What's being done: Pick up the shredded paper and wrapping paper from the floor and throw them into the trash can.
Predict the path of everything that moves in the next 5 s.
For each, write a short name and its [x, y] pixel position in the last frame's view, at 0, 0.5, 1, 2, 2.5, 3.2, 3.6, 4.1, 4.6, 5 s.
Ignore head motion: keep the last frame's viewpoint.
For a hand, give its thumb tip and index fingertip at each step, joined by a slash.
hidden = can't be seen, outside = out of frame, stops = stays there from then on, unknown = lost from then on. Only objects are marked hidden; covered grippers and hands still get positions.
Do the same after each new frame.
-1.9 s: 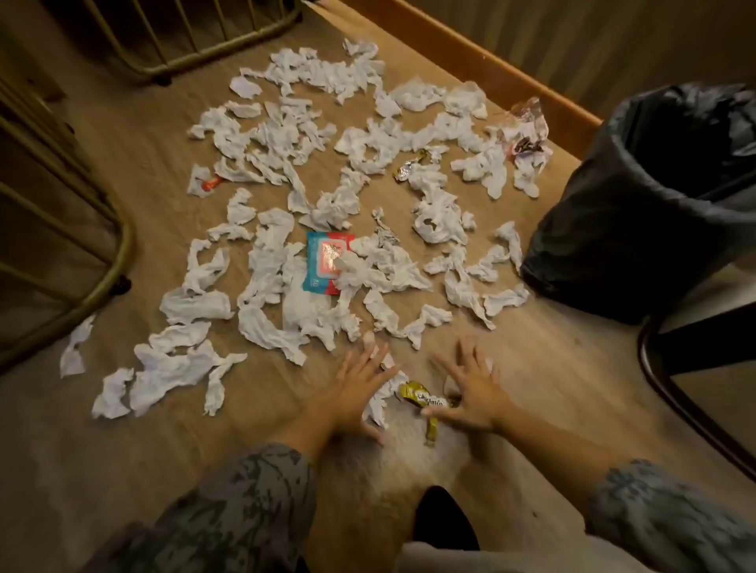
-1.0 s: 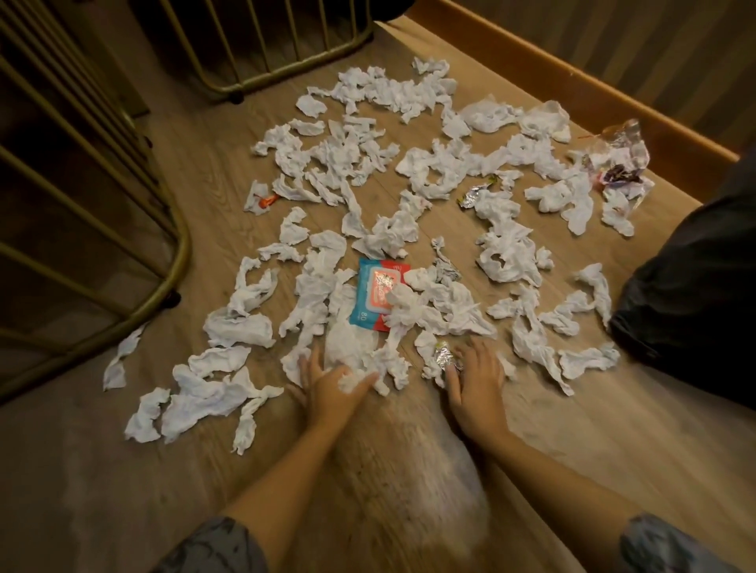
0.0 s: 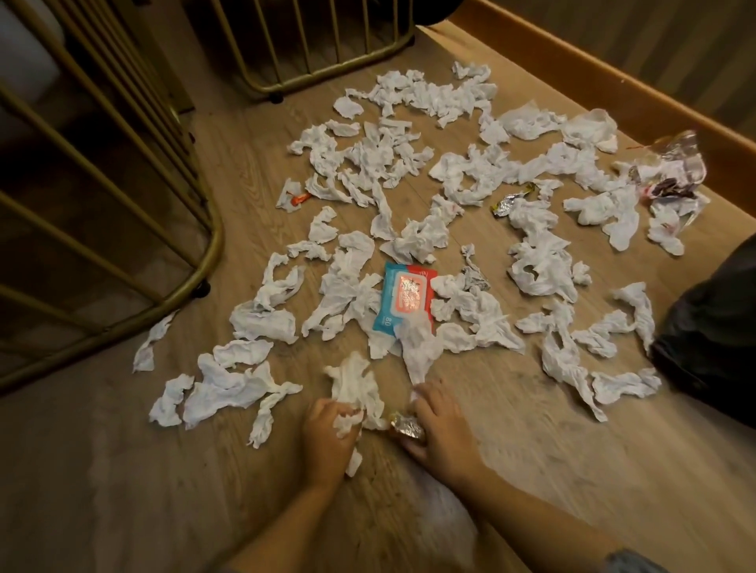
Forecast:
yellow foil wrapper bunched with tissue: [408, 425] [409, 430] [471, 387] outside outside outside stops
bunch of white tissue scraps: [352, 408] [369, 444] [379, 396] outside outside outside outside hidden hidden hidden
bunch of white tissue scraps: [476, 315] [476, 315] [476, 315] hidden hidden [479, 308] [493, 334] [484, 337] [458, 307] [458, 326]
bunch of white tissue scraps: [581, 363] [581, 363] [581, 363] [581, 363] [581, 363] [581, 363] [555, 358] [556, 388] [540, 337] [505, 364]
left hand: [362, 422]/[355, 417] [387, 450]/[374, 424] [380, 390]/[397, 375] outside outside [531, 324]/[518, 296] [512, 344]/[499, 331] [508, 352]/[490, 326] [471, 312]/[469, 291] [494, 336]/[472, 326]
right hand: [390, 431]/[406, 414] [396, 443]/[394, 399] [462, 383]/[460, 386] outside outside [599, 349]/[627, 340] [548, 351]/[582, 327] [579, 393]/[568, 378] [558, 323]/[564, 310] [502, 364]/[505, 355]

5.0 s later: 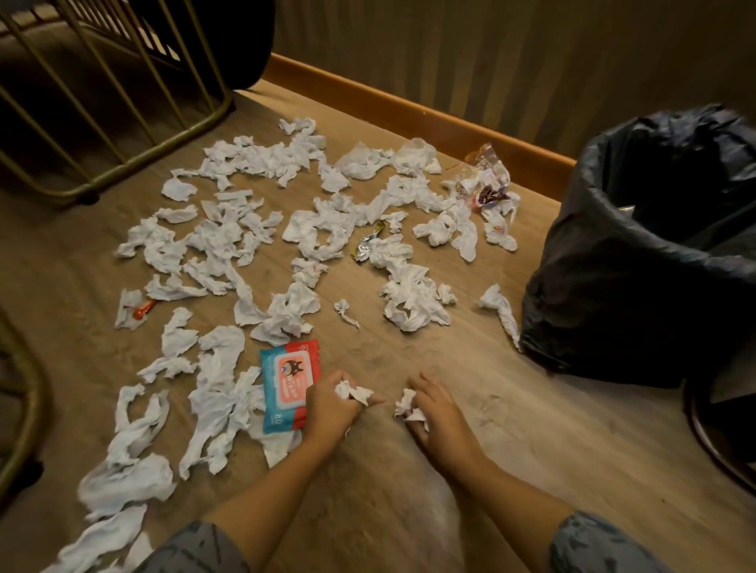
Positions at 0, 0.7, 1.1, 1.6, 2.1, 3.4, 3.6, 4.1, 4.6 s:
bunch of white tissue scraps: [351, 392] [495, 163] [663, 82] [674, 219] hidden hidden hidden hidden hidden
bunch of white tissue scraps: [410, 408] [643, 168] outside [706, 225] hidden hidden hidden hidden hidden
bunch of white tissue scraps: [100, 541] hidden hidden hidden hidden outside outside outside outside
bunch of long white tissue strips: [130, 463] [130, 463] [130, 463] [130, 463] [130, 463] [130, 463] [140, 491] [167, 515] [185, 512]
left hand: [383, 395]/[360, 392] [531, 160]/[527, 152] [750, 36]/[704, 83] [717, 112]/[705, 121] [387, 204]/[387, 183] [104, 570]/outside outside outside outside
right hand: [402, 416]/[404, 405] [627, 151]/[653, 171] outside outside/[750, 135] [432, 151]/[425, 167] outside/[100, 501] outside/[105, 525] [128, 523]/[126, 529] [147, 561]/[156, 535]

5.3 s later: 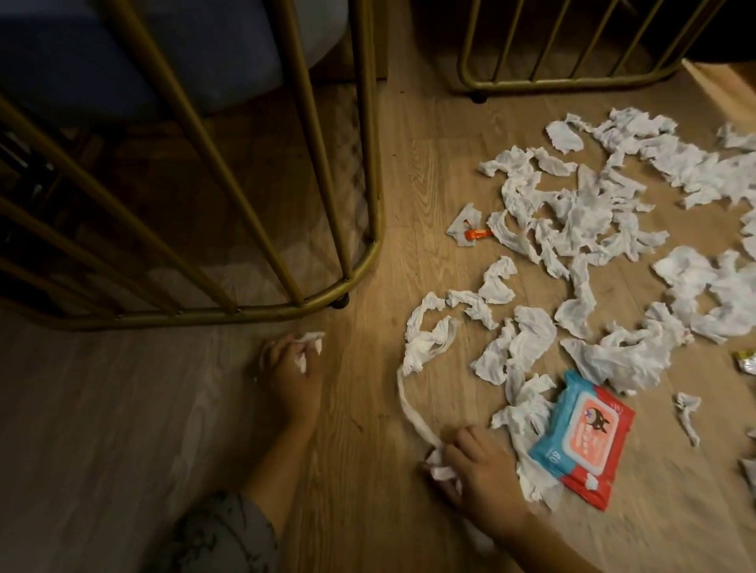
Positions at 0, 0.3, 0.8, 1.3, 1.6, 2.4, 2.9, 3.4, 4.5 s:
bunch of white tissue scraps: [307, 350] [333, 357] [337, 360] [501, 249] outside hidden hidden hidden hidden
bunch of long white tissue strips: [441, 461] [414, 352] [388, 403] [635, 287] outside hidden hidden hidden hidden
bunch of white tissue scraps: outside outside outside outside outside outside outside outside [739, 485]
left hand: [312, 344]/[311, 347] [345, 352]/[340, 351] [339, 357]/[340, 341] [563, 284]/[515, 273] outside unknown
right hand: [426, 470]/[435, 463] [422, 353]/[419, 335] [387, 408]/[387, 382] [606, 283]/[616, 295] outside unknown

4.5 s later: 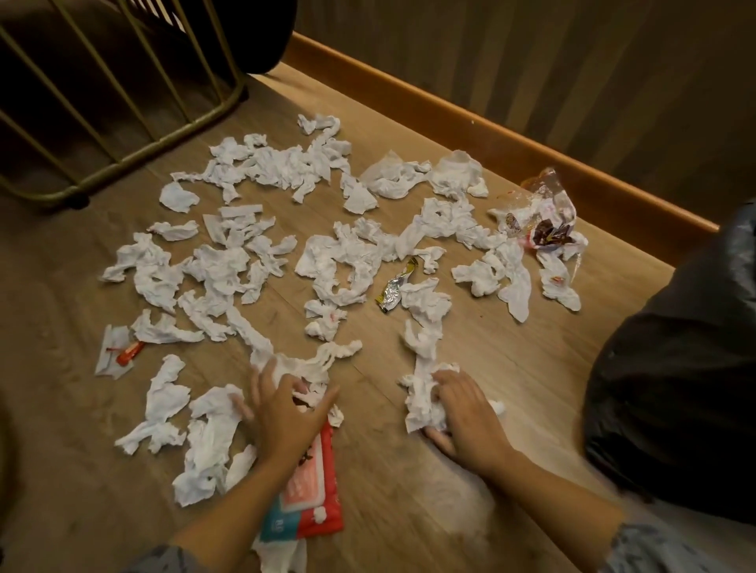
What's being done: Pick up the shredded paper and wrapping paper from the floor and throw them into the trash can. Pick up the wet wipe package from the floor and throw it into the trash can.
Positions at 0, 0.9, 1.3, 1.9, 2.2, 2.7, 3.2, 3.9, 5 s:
red and blue wet wipe package: [302, 487] [302, 487] [302, 487] [302, 487] [302, 487] [302, 487] [302, 487] [302, 487] [326, 494]
bunch of white tissue scraps: [302, 376] [363, 383] [379, 366] [384, 374] [395, 379] [447, 345] outside hidden hidden
bunch of white tissue scraps: [430, 396] [413, 376] [437, 417] [464, 421] [460, 397] [512, 361] outside outside hidden
bunch of white tissue scraps: [210, 439] [210, 439] [210, 439] [210, 439] [210, 439] [210, 439] hidden hidden [253, 478]
left hand: [333, 389]/[309, 398] [385, 378]/[363, 379] [375, 374]/[378, 360] [400, 372]/[392, 372] [413, 384]/[405, 383] [482, 336]/[457, 354] outside [632, 204]/[628, 191] [282, 572]/[261, 487]
right hand: [417, 418]/[432, 398] [406, 371]/[400, 352] [423, 423]/[430, 406] [455, 429]/[463, 406] [461, 409]/[458, 372] [508, 371]/[505, 346] outside outside [300, 536]/[310, 456]

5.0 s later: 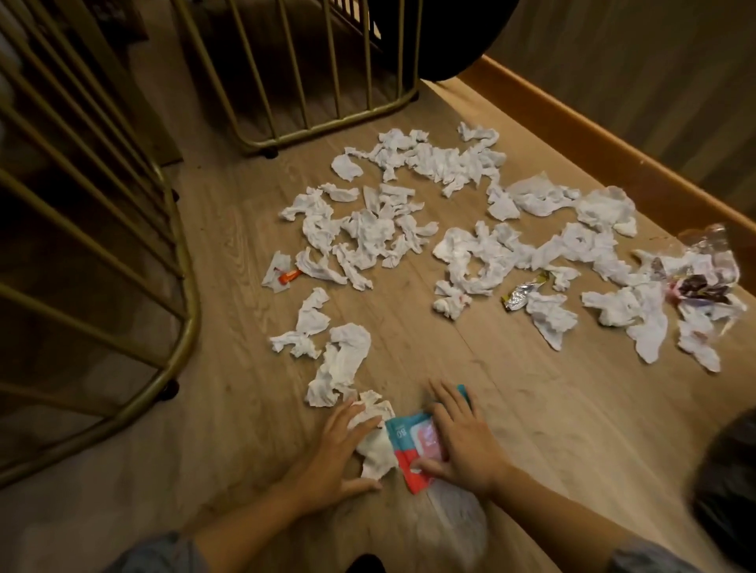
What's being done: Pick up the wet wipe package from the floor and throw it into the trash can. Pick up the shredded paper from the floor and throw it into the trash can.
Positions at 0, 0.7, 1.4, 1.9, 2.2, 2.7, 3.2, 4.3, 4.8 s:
red and blue wet wipe package: [428, 441] [439, 401] [437, 346] [454, 357] [626, 313] outside outside hidden hidden
bunch of white tissue scraps: [360, 408] [340, 369] [348, 389] [370, 334] [465, 258] outside outside hidden hidden
small crumpled white tissue: [450, 299] [450, 299] [445, 303] [455, 301] [616, 252] outside outside hidden hidden
left hand: [386, 483]/[381, 412] [336, 362]/[332, 392] [358, 391]/[347, 390] [377, 325]/[371, 313] [505, 238]/[482, 264] outside outside [422, 230]/[425, 224] [327, 327]/[323, 303]
right hand: [408, 461]/[420, 405] [457, 368]/[462, 384] [431, 307]/[449, 301] [443, 306]/[443, 296] [595, 219]/[594, 263] outside outside [464, 223]/[459, 219] [342, 284]/[350, 275]

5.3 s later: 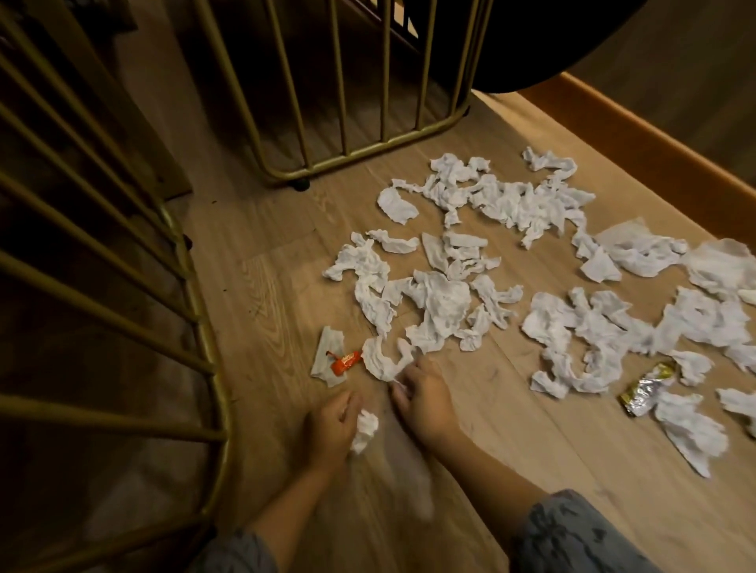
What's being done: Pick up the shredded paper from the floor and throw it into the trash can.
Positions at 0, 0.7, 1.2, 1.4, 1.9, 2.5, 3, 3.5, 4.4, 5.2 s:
white tissue scraps with orange wrapper: [337, 359] [357, 378] [395, 351] [463, 307] outside outside hidden hidden hidden hidden
bunch of white tissue scraps: [390, 360] [417, 346] [477, 354] [560, 334] outside hidden hidden hidden hidden hidden
bunch of white tissue scraps: [585, 338] [585, 338] [585, 338] [585, 338] [585, 338] [585, 338] [585, 338] [585, 338] [596, 338] [544, 370]
crumpled white tissue: [691, 430] [691, 430] [691, 430] [691, 430] [691, 430] [691, 430] [691, 430] [691, 430] [663, 424] [604, 377]
silver and yellow foil wrapper: [647, 390] [647, 390] [647, 390] [647, 390] [647, 390] [647, 390] [647, 390] [647, 390] [647, 390] [590, 363]
left hand: [358, 396]/[364, 413] [378, 386]/[359, 361] [405, 354]/[412, 348] [468, 308]/[484, 296] outside outside outside outside [578, 339]/[599, 316] [567, 409]/[558, 381]
right hand: [393, 385]/[397, 392] [405, 367]/[416, 348] [478, 363]/[469, 362] [557, 339]/[532, 322] outside unknown

